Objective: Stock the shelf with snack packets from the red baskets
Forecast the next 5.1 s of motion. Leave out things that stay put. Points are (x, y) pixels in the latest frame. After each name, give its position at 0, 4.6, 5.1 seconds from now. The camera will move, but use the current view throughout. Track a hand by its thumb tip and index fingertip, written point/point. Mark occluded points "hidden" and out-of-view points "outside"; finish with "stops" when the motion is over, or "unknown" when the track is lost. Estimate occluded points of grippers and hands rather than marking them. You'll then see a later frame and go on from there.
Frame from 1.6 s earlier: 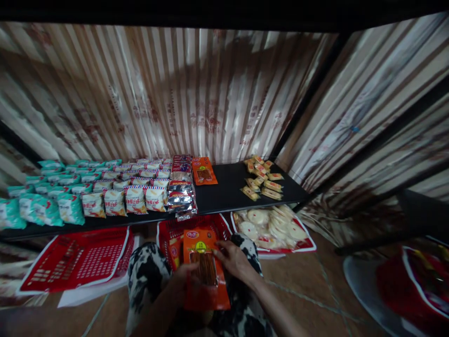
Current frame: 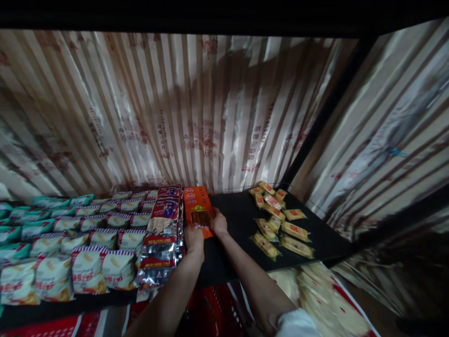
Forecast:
left hand: (200, 227)/(200, 224) outside unknown
right hand: (210, 214)/(211, 209) outside outside

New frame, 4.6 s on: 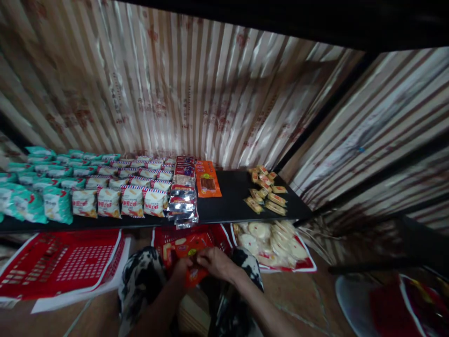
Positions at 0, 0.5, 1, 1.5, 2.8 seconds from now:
orange snack stick packet: (194, 260) (225, 260) (225, 216) (213, 191) (212, 187)
right hand: (200, 260)/(198, 267) (240, 258)/(236, 241) (237, 218)/(232, 215) (224, 192)/(219, 190) (220, 189)/(215, 187)

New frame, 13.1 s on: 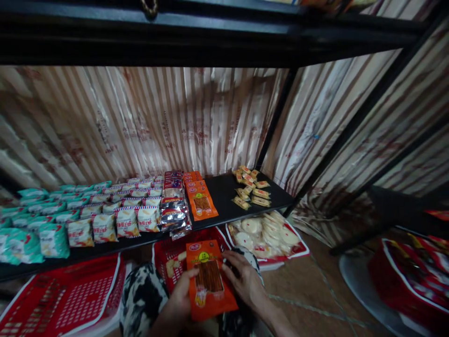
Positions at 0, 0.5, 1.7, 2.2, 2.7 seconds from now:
orange snack stick packet: (210, 278) (219, 266) (208, 210) (206, 208) (205, 207)
left hand: (201, 269)/(208, 266) (210, 258)/(212, 254) unknown
right hand: (224, 265)/(220, 257) (227, 254)/(225, 248) (217, 207)/(215, 201) (214, 204)/(214, 198) (214, 204)/(213, 200)

